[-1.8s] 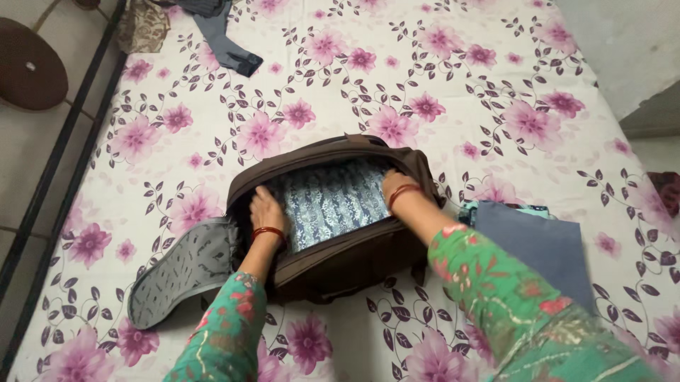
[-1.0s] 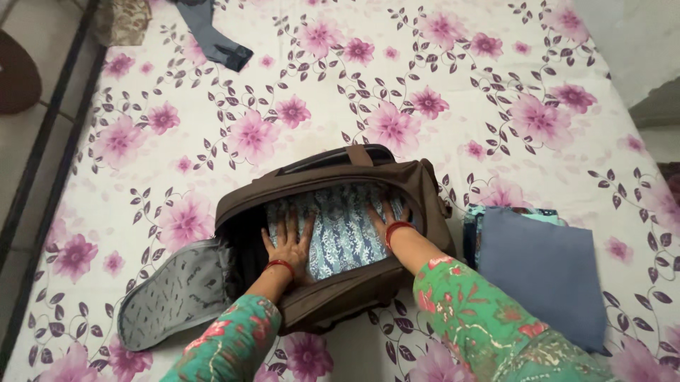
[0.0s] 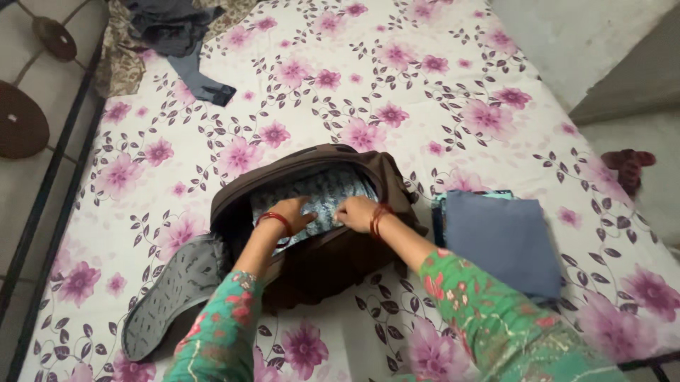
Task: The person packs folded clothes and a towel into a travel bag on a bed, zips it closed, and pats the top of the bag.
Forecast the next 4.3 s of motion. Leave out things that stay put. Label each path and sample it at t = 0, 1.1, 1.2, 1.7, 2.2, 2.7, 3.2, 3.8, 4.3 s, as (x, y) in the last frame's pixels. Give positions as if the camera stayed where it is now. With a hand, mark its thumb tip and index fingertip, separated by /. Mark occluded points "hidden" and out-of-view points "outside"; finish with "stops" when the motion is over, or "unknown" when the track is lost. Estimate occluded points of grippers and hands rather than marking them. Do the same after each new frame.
folded slate-blue trousers: (499, 242) (482, 231) (491, 230) (521, 196) (443, 217) (313, 222) (312, 204) stops
left hand: (315, 216)/(308, 198) (446, 249)/(441, 260) (455, 240)/(457, 250) (463, 210)/(454, 206) (397, 205)/(396, 207) (276, 225)/(284, 231) (281, 218)/(272, 220) (293, 225)/(252, 195) (306, 216)/(291, 196)
right hand: (336, 220)/(336, 217) (465, 279)/(476, 242) (466, 279)/(482, 239) (540, 188)/(530, 179) (480, 186)/(463, 164) (346, 191)/(348, 190) (344, 185)/(349, 169) (352, 197)/(342, 191) (338, 195)/(328, 181)

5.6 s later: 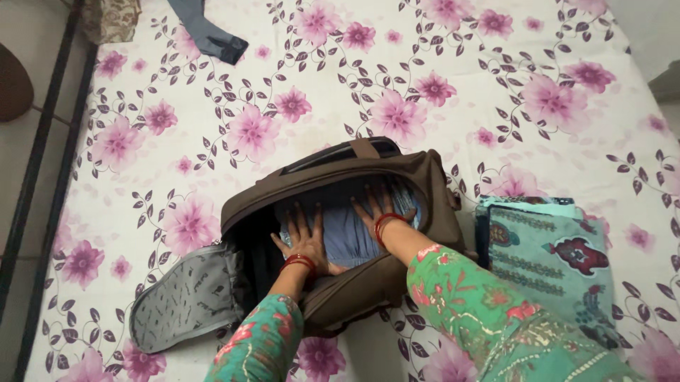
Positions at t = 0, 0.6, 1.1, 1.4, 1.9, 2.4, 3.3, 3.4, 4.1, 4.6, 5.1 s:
folded slate-blue trousers: (342, 226) (340, 209) (338, 197) stops
teal garment with red motif: (547, 267) (547, 267) (547, 267) (547, 267) (547, 267) (531, 262) (567, 269) (597, 259) (405, 291) (381, 285) (271, 304)
left hand: (347, 276)/(315, 204) (340, 256)/(317, 196) (371, 226)/(355, 214) (436, 281)/(438, 240) (452, 302)/(447, 288) (472, 255)/(475, 266) (506, 294)/(500, 283) (505, 290)/(508, 288) (299, 257)/(324, 232) (308, 252)/(313, 216) (215, 261)/(248, 228)
right hand: (392, 233)/(361, 202) (377, 229)/(356, 197) (391, 242)/(394, 229) (448, 266)/(462, 227) (492, 320)/(508, 268) (562, 269)/(546, 263) (562, 259)/(561, 250) (583, 250)/(583, 240) (461, 236)/(452, 217) (403, 247)/(387, 233) (303, 241)/(310, 183)

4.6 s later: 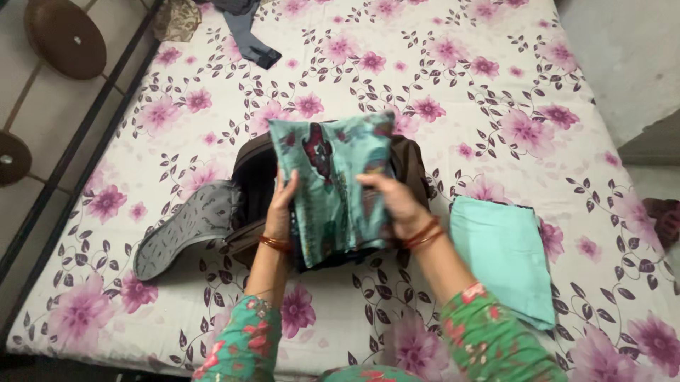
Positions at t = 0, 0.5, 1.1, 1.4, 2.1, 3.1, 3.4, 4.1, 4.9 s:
teal garment with red motif: (334, 191) (251, 184) (270, 197) (267, 196) (266, 198) (285, 214) (279, 199) (270, 187) (270, 187)
left hand: (285, 173)/(296, 157) (214, 161)/(243, 151) (238, 193)/(241, 184) (257, 207)/(236, 183) (282, 237)/(283, 217) (293, 246)/(277, 205) (286, 238)/(280, 198) (352, 173)/(356, 169) (447, 279)/(449, 264)
right hand: (358, 177)/(351, 174) (281, 151)/(295, 124) (278, 171)/(281, 162) (278, 182)/(285, 168) (291, 219)/(252, 180) (294, 241)/(268, 184) (299, 230)/(280, 180) (361, 175)/(358, 162) (493, 264)/(522, 252)

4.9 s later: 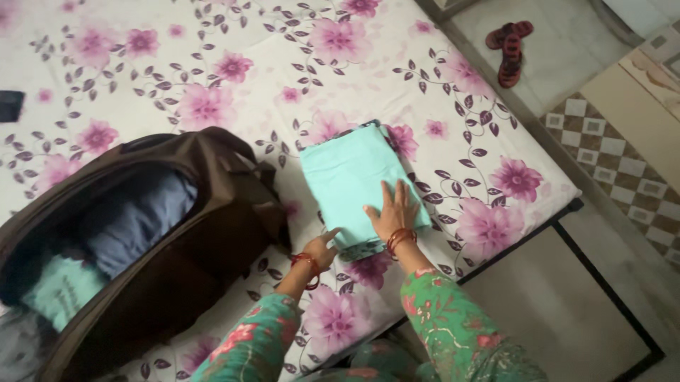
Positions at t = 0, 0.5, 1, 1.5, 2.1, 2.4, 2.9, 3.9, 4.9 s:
plain mint-green garment: (359, 186) (359, 186) (336, 145) (354, 196) (333, 193) (333, 196) (346, 185) (37, 262) (123, 245)
left hand: (339, 246)/(337, 228) (331, 224)/(329, 230) (313, 194)/(332, 201) (331, 218)/(316, 220) (340, 216)/(311, 197) (313, 208)/(331, 217) (350, 206)/(337, 194) (159, 276)/(172, 287) (145, 286)/(120, 240)
right hand: (368, 209)/(387, 182) (366, 203)/(383, 168) (353, 175)/(350, 149) (388, 210)/(397, 210) (354, 200)/(348, 175) (325, 244)/(321, 217) (336, 199)/(351, 184) (88, 237)/(39, 237) (181, 242)/(160, 210)

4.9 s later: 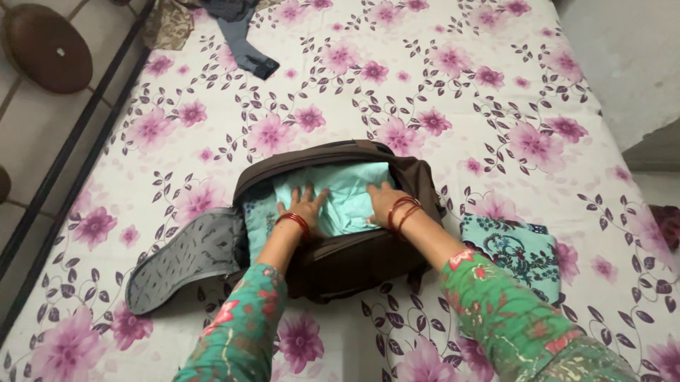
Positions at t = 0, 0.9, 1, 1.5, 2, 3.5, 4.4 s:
plain mint-green garment: (335, 197) (338, 192) (339, 194) (336, 194) (319, 191) stops
mint and navy floral garment: (512, 260) (512, 260) (512, 260) (512, 260) (512, 260) (516, 262) (410, 198)
left hand: (326, 236)/(327, 191) (326, 239)/(327, 182) (327, 240)/(327, 181) (339, 243)/(333, 183) (418, 218)/(404, 197) (481, 286)/(462, 272) (346, 168)/(328, 170)
right hand: (369, 220)/(367, 187) (342, 216)/(356, 174) (345, 225)/(367, 177) (358, 232)/(380, 179) (431, 212)/(435, 201) (542, 260)/(534, 257) (448, 221)/(447, 219)

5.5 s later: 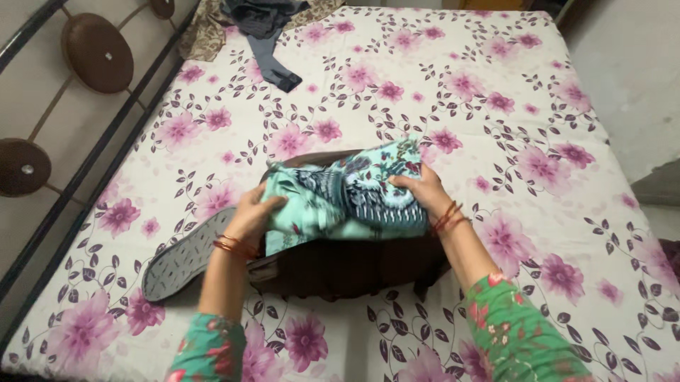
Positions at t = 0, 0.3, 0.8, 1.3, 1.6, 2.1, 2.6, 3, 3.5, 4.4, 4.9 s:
mint and navy floral garment: (345, 199) (342, 208) (351, 192) (339, 190) (345, 192) (343, 210) (345, 207) (353, 212) (349, 219) (342, 204) (342, 218)
left hand: (282, 202)/(285, 193) (287, 204)/(293, 209) (285, 221)/(284, 209) (269, 180)/(260, 168) (337, 163)/(334, 140) (367, 240)/(359, 198) (355, 247)/(344, 194) (362, 254)/(347, 202) (359, 231)/(331, 196) (346, 233)/(337, 216) (356, 250)/(341, 245)
right hand: (392, 183)/(392, 172) (386, 201)/(388, 192) (406, 191)/(408, 172) (391, 193)/(397, 192) (396, 197)/(395, 201) (385, 191)/(406, 175) (371, 248)/(354, 190) (376, 251)/(358, 198) (383, 244)/(365, 199) (357, 233)/(361, 213) (370, 240)/(369, 240)

